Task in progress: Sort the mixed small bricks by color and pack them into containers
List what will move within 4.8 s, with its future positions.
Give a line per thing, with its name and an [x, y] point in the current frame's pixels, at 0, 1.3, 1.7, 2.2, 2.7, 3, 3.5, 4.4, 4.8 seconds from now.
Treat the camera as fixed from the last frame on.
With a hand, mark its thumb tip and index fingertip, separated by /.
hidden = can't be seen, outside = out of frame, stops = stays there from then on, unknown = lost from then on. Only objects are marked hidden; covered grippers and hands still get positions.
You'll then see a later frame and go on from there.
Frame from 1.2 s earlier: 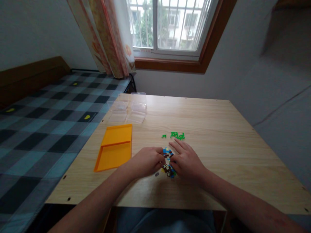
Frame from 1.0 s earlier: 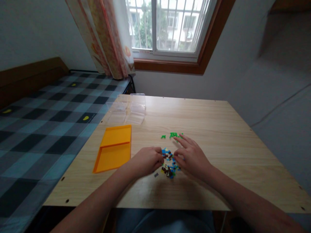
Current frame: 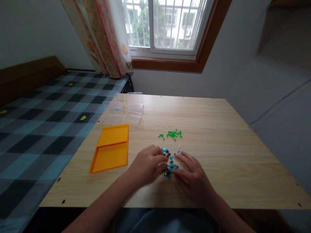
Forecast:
pile of mixed small bricks: [169, 164] [167, 161] [168, 161] [169, 160] [164, 155] [162, 158] [167, 163] stops
left hand: [165, 162]/[166, 161] [168, 178]/[172, 173] [173, 181]/[176, 170] [174, 181]/[174, 167] [183, 188]/[184, 172] [191, 185]/[190, 163] [161, 178]/[165, 172] [166, 190]/[167, 178] [160, 179]/[164, 177]
right hand: [178, 173]/[173, 172] [183, 165]/[179, 161] [182, 168]/[177, 167] [192, 173]/[186, 171] [185, 145]/[179, 137] [198, 157]/[191, 153] [193, 163]/[188, 157] [178, 176]/[169, 171] [179, 176]/[172, 172]

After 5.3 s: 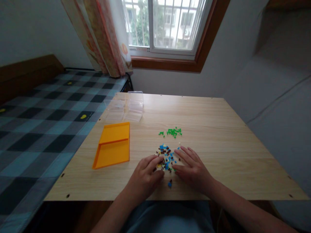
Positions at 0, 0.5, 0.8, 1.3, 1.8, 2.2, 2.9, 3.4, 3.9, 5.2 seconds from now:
left hand: [161, 173]/[163, 174] [163, 172]/[163, 174] [164, 173]/[163, 174] [163, 172]/[163, 174] [165, 173]/[165, 173] [161, 159]/[162, 158] [162, 129]/[162, 130] [160, 168]/[165, 167] [159, 165]/[164, 162] [160, 164]/[164, 164]
right hand: [178, 170]/[174, 168] [175, 171]/[171, 171] [180, 170]/[177, 170] [178, 171]/[177, 171] [183, 172]/[179, 165] [187, 168]/[185, 169] [178, 140]/[176, 142] [173, 172]/[167, 171] [174, 166]/[169, 166] [175, 168]/[172, 170]

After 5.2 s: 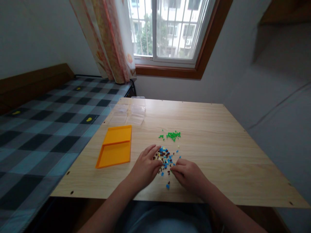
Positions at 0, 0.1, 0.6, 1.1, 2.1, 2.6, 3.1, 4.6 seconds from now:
bunch of small green bricks: [173, 136] [173, 136] [173, 136] [173, 136] [171, 136] [164, 136] hidden [167, 117]
left hand: [160, 166]/[163, 166] [160, 166]/[163, 166] [159, 156]/[160, 157] [157, 135]/[157, 138] [165, 139]/[162, 129] [148, 125]/[149, 120] [145, 128]/[149, 126] [155, 147]/[153, 146]
right hand: [174, 170]/[171, 173] [174, 172]/[173, 175] [183, 164]/[180, 167] [175, 171]/[175, 175] [173, 141]/[171, 126] [160, 142]/[155, 129] [160, 125]/[155, 123] [170, 149]/[160, 149]

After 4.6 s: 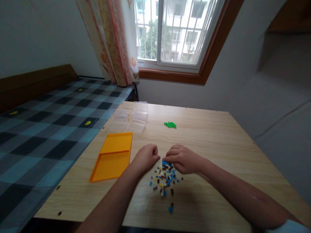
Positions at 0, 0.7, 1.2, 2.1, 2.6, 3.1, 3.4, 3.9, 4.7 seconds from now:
left hand: [157, 158]/[155, 157] [158, 164]/[154, 161] [155, 164]/[154, 161] [166, 148]/[163, 149] [164, 169]/[168, 168] [165, 168]/[166, 170] [166, 167]/[166, 169] [161, 138]/[162, 139] [163, 162]/[161, 154]
right hand: [174, 162]/[163, 162] [180, 163]/[171, 167] [182, 163]/[174, 166] [175, 169]/[171, 171] [173, 169]/[172, 171] [177, 144]/[176, 146] [173, 136]/[170, 134] [175, 166]/[172, 167] [186, 169]/[178, 172]

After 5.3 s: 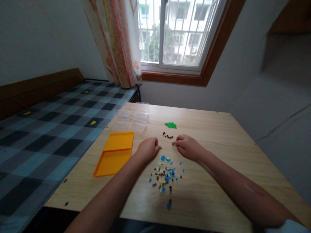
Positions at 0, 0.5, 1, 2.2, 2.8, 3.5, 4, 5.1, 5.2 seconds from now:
left hand: [159, 147]/[157, 148] [159, 159]/[154, 158] [158, 168]/[154, 162] [162, 137]/[160, 141] [152, 169]/[150, 164] [154, 150]/[153, 150] [166, 135]/[162, 139] [153, 168]/[152, 166] [154, 171]/[152, 167]
right hand: [177, 146]/[172, 145] [179, 164]/[170, 169] [180, 168]/[169, 173] [180, 145]/[174, 145] [173, 165]/[167, 168] [179, 166]/[172, 169] [179, 146]/[171, 141] [177, 150]/[172, 150] [181, 155]/[175, 157]

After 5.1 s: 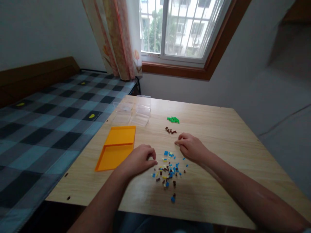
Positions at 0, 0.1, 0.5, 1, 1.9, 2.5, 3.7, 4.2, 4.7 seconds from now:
left hand: [156, 163]/[155, 161] [157, 165]/[155, 161] [151, 168]/[158, 168] [154, 168]/[160, 170] [153, 169]/[157, 173] [151, 163]/[153, 169] [156, 172]/[158, 174] [157, 183]/[158, 184] [152, 148]/[152, 150]
right hand: [180, 144]/[175, 145] [184, 150]/[177, 151] [179, 163]/[171, 165] [170, 164]/[170, 165] [179, 132]/[177, 133] [210, 152]/[207, 151] [175, 192]/[171, 190] [182, 189]/[178, 190] [199, 161]/[195, 160]

